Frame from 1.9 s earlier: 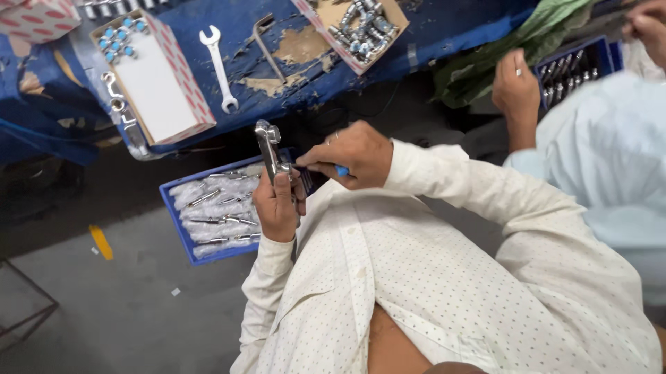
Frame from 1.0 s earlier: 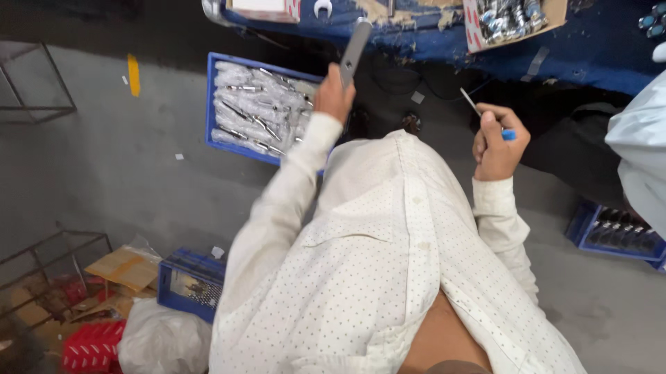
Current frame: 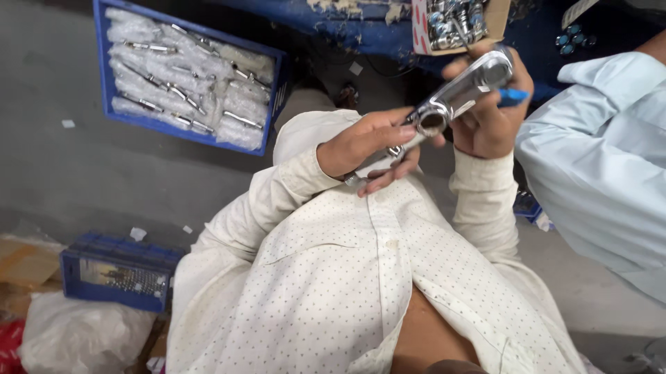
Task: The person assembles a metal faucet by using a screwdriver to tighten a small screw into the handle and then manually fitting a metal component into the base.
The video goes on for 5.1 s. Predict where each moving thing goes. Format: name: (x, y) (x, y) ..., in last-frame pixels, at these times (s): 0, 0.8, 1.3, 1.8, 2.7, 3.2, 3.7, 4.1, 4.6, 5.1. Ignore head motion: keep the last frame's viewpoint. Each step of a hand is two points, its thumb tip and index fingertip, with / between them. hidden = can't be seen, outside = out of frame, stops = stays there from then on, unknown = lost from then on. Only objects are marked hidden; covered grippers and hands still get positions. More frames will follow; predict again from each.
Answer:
chrome faucet body: (432, 117) (400, 103) (372, 77) (368, 75) (368, 70) (369, 71) (367, 73) (371, 71) stops
blue-handled screwdriver: (491, 79) (506, 153) (397, 137) (395, 132) (384, 135) (389, 132) (391, 132) (393, 134) (410, 123) (425, 121)
left hand: (411, 127)/(440, 141) (410, 127)/(418, 108) (380, 104)/(374, 81) (375, 98)/(369, 83) (379, 94)/(371, 79) (379, 94)/(364, 83) (378, 95)/(361, 82) (382, 97)/(363, 69) (381, 96)/(365, 68) (382, 93)/(369, 64)
right hand: (488, 99)/(474, 55) (497, 138)/(514, 110) (396, 124)/(394, 106) (389, 118)/(382, 102) (386, 122)/(383, 98) (386, 115)/(385, 96) (387, 116)/(383, 96) (399, 122)/(394, 99) (401, 104)/(398, 90) (417, 112)/(407, 105)

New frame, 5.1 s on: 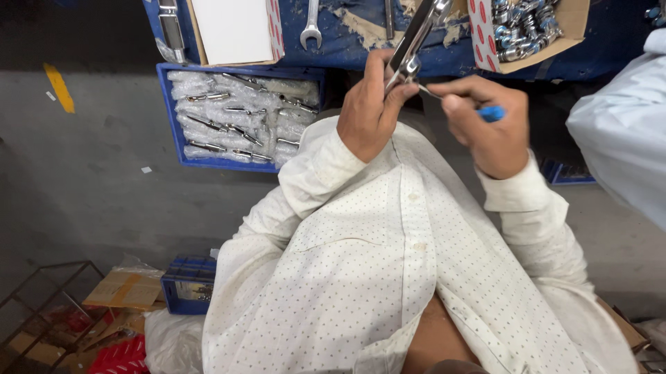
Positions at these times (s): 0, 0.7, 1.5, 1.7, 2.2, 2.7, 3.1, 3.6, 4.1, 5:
chrome faucet body: (406, 60) (406, 61) (412, 63) (403, 78) (453, 132) (463, 140) (460, 142) (449, 109) (443, 98) (416, 70)
blue-handled screwdriver: (463, 105) (468, 91) (479, 90) (543, 81) (510, 94) (523, 105) (531, 107) (509, 88) (535, 95) (443, 119)
left hand: (414, 82)/(399, 55) (407, 84)/(409, 42) (405, 85)/(407, 42) (401, 96)/(424, 65) (437, 143)/(468, 138) (439, 154)/(466, 138) (437, 155)/(461, 139) (440, 125)/(437, 126) (435, 121)/(441, 108) (415, 93)/(418, 71)
right hand: (453, 96)/(442, 90) (455, 77)/(458, 68) (471, 90)/(466, 88) (522, 70)/(516, 67) (525, 117)/(500, 87) (532, 128)/(518, 101) (526, 134)/(528, 102) (504, 96)/(496, 72) (507, 88)/(519, 65) (441, 110)/(440, 89)

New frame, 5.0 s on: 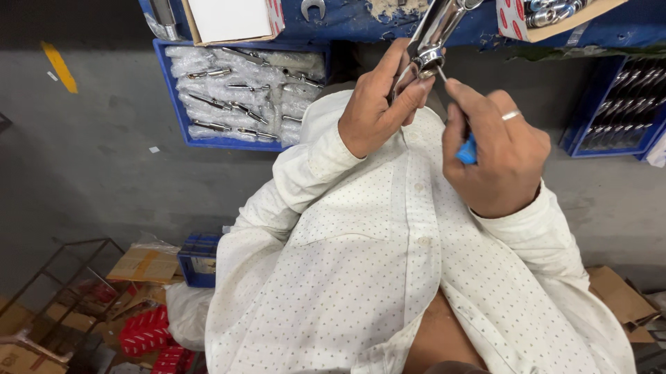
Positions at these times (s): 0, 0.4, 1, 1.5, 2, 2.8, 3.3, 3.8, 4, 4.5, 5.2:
blue-handled screwdriver: (458, 119) (452, 116) (455, 118) (464, 116) (477, 112) (476, 107) (476, 114) (486, 106) (482, 110) (483, 108) (489, 97)
left hand: (426, 82)/(430, 54) (425, 80)/(432, 57) (431, 86)/(429, 64) (434, 87)/(422, 46) (432, 90)/(421, 46) (433, 87)/(421, 39) (432, 86)/(420, 40) (428, 84)/(417, 37) (428, 84)/(416, 37) (430, 84)/(421, 34) (429, 79)/(422, 32)
right hand: (455, 107)/(454, 85) (447, 96)/(447, 73) (453, 99)/(451, 77) (460, 96)/(456, 76) (468, 98)/(462, 76) (471, 96)/(467, 78) (479, 98)/(470, 84) (475, 93)/(472, 80) (473, 93)/(470, 81) (490, 100)/(475, 74) (478, 81)/(473, 68)

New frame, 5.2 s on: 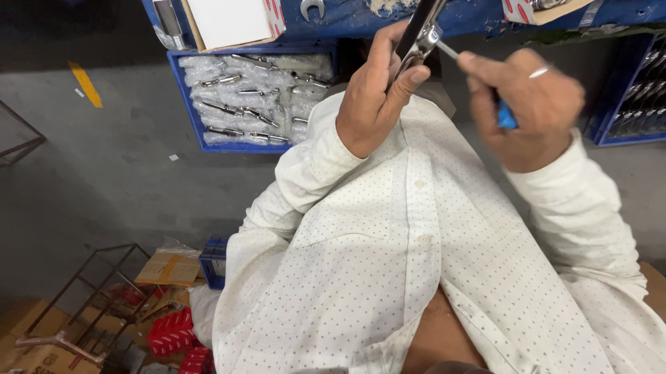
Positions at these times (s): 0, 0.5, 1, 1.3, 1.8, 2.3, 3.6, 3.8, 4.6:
chrome faucet body: (420, 41) (407, 41) (401, 39) (399, 39) (390, 44) (388, 45) (396, 67) stops
blue-handled screwdriver: (485, 87) (549, 64) (447, 99) (439, 106) (458, 74) (443, 95) (480, 95) (496, 81) (453, 120)
left hand: (423, 73)/(415, 27) (397, 65)/(414, 34) (396, 65)/(404, 30) (394, 68)/(403, 33) (370, 55)/(415, 45) (382, 68)/(402, 47) (366, 66)/(424, 72) (374, 64)/(428, 82) (381, 78)/(417, 61)
right hand: (473, 72)/(466, 58) (518, 71)/(502, 63) (437, 93)/(436, 61) (435, 100)/(435, 63) (441, 66)/(431, 48) (435, 83)/(428, 58) (461, 86)/(445, 68) (482, 65)/(477, 47) (445, 96)/(443, 84)

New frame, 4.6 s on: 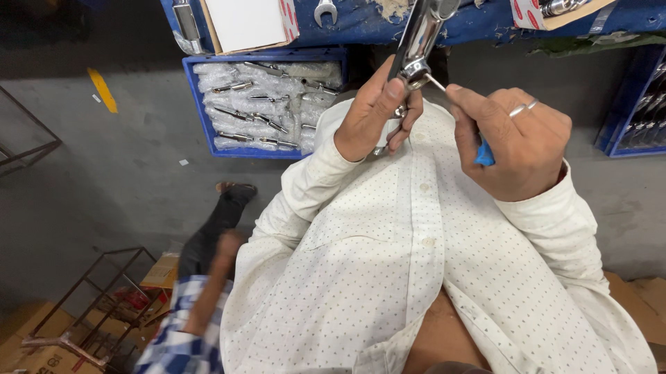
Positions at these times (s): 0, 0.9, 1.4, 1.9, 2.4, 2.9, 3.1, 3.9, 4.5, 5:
chrome faucet body: (410, 71) (399, 62) (352, 68) (367, 52) (394, 58) (415, 49) (416, 48) (425, 55) (422, 58) (419, 63)
blue-handled screwdriver: (468, 123) (465, 102) (492, 59) outside stops
metal valve cartridge: hidden hidden hidden hidden hidden (438, 52) (440, 53) (442, 57) (442, 62) (440, 68)
left hand: (394, 83)/(429, 67) (395, 78)/(397, 56) (349, 85)/(341, 62) (368, 80)/(365, 57) (383, 72)/(414, 61) (396, 60)/(430, 52) (403, 61)/(431, 50) (418, 77)/(432, 42) (426, 92)/(431, 34) (430, 99)/(422, 43)
right hand: (457, 101)/(456, 89) (452, 95)/(446, 81) (469, 64)/(477, 38) outside outside (444, 59)/(459, 52) (453, 61)/(460, 54) (450, 61)/(464, 51) (443, 61)/(457, 44) (448, 63)/(450, 50)

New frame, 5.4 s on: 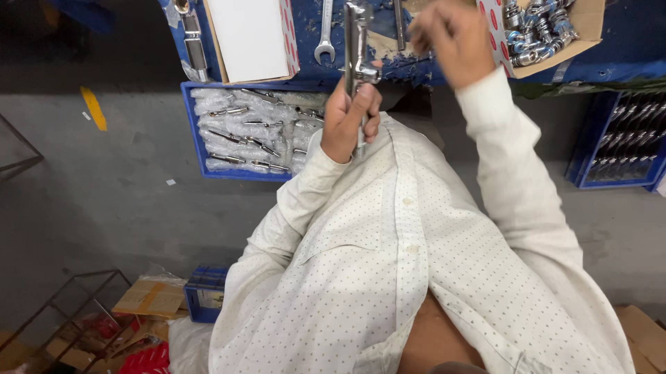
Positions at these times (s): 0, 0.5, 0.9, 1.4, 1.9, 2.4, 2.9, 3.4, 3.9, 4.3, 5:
chrome faucet body: (358, 75) (357, 93) (371, 86) (392, 94) (382, 64) (384, 48) (430, 93) outside outside outside outside
metal valve cartridge: (371, 75) (368, 95) (382, 86) (402, 98) (397, 71) (401, 53) (442, 97) outside hidden hidden outside
L-shaped metal hex key: (399, 22) (409, 18) (387, 99) (428, 155) (412, 213) (470, 191) (556, 81) (473, 152) (492, 142) (471, 100) outside
left hand: (369, 90)/(379, 67) (363, 101)/(381, 89) (372, 92)/(393, 97) (400, 105)/(404, 107) (403, 88)/(379, 49) (408, 65)/(397, 41) (438, 86)/(428, 113) (430, 6)/outside outside outside outside
right hand: (420, 25)/(418, 32) outside (440, 81)/(453, 84) (424, 122)/(445, 101) (441, 84)/(430, 101) (443, 62)/(436, 90) (467, 89)/(470, 85) outside/(439, 23) outside/(470, 9) (456, 31)/(464, 14) outside

